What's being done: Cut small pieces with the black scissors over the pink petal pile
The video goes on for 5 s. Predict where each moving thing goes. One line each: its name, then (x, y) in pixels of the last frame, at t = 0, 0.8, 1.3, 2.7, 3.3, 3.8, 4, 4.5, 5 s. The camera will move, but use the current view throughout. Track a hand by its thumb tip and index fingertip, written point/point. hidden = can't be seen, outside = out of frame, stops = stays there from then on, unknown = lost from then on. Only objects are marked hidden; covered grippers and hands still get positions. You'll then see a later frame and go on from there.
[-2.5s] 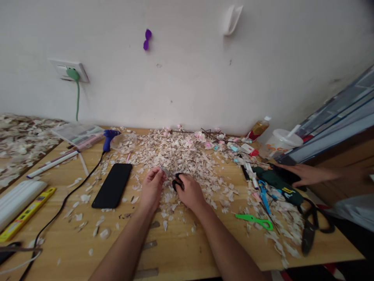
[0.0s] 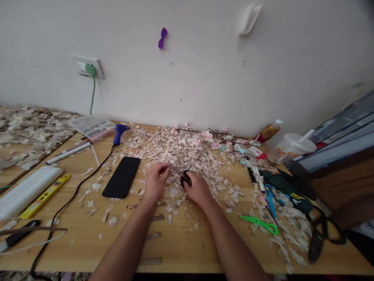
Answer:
small black-handled scissors: (182, 176) (182, 175) (183, 176) (183, 175) (183, 175) (186, 171) (188, 172) (189, 170) (182, 176)
small pale pink petal piece: (169, 166) (171, 167) (171, 168) (170, 167) (171, 167) (171, 167) (177, 171) (178, 170) (179, 174)
left hand: (171, 168)/(170, 166) (171, 167)/(172, 168) (173, 168)/(172, 167) (173, 168)/(172, 171) (172, 168)/(173, 172) (172, 168)/(172, 169) (176, 170)/(178, 170) (179, 172)/(181, 170) (179, 178)/(182, 173)
right hand: (185, 180)/(184, 178) (186, 180)/(184, 178) (186, 180)/(185, 179) (187, 180)/(185, 179) (187, 180)/(186, 180) (188, 177)/(185, 175) (183, 174)/(182, 172) (185, 173)/(184, 171) (187, 181)/(183, 178)

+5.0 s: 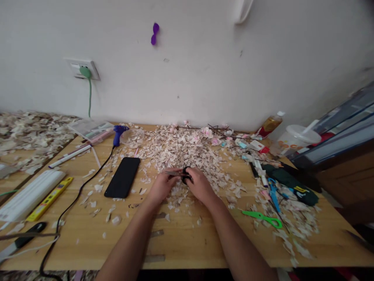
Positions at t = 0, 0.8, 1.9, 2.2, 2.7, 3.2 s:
small black-handled scissors: (182, 173) (189, 166) (178, 176) (177, 176) (178, 175) (181, 174)
small pale pink petal piece: (179, 172) (177, 167) (164, 163) stops
left hand: (179, 176)/(182, 170) (179, 174)/(178, 168) (163, 163)/(160, 160) (166, 163)/(162, 159) stops
right hand: (188, 178)/(184, 176) (190, 173)/(187, 171) (180, 181)/(181, 180) (180, 181)/(180, 180) (181, 181)/(182, 180) (185, 177)/(183, 177)

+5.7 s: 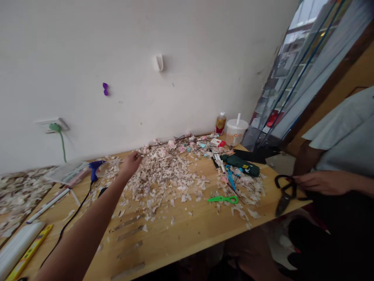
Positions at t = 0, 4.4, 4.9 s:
left hand: (141, 157)/(141, 159) (160, 170)/(161, 167) (144, 155)/(143, 156)

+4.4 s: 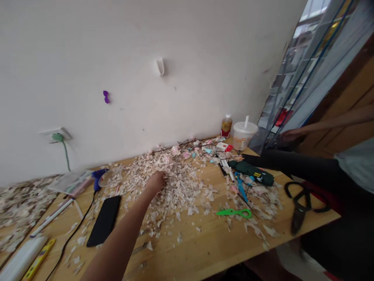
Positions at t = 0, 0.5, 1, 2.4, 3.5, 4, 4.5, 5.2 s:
small black-handled scissors: hidden hidden hidden (176, 172) (199, 161) (204, 159) (196, 160) (197, 159)
left hand: (164, 179)/(166, 175) (147, 164)/(147, 164) (150, 179)/(148, 175) (157, 182)/(159, 176) (155, 218)/(165, 205) (153, 175)/(155, 170) (163, 164)/(161, 160) (152, 173)/(149, 166)

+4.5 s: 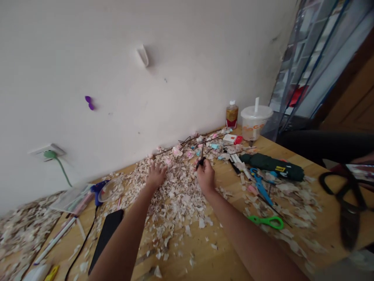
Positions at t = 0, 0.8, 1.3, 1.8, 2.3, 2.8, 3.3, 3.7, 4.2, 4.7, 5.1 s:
small black-handled scissors: (201, 160) (202, 159) (198, 162) (198, 161) (199, 162) (188, 172) (170, 189) (175, 184) (164, 184) (167, 183) (165, 176)
left hand: (165, 169)/(163, 164) (151, 183)/(149, 174) (163, 182)/(165, 178) unknown
right hand: (199, 164)/(198, 163) (198, 162)/(198, 163) (194, 165)/(194, 165) (195, 164)/(195, 164) (197, 165)/(196, 162) (180, 174)/(184, 165) (166, 195)/(167, 188) (173, 190)/(174, 181) (167, 189)/(166, 184) (161, 189)/(165, 186) (167, 180)/(167, 179)

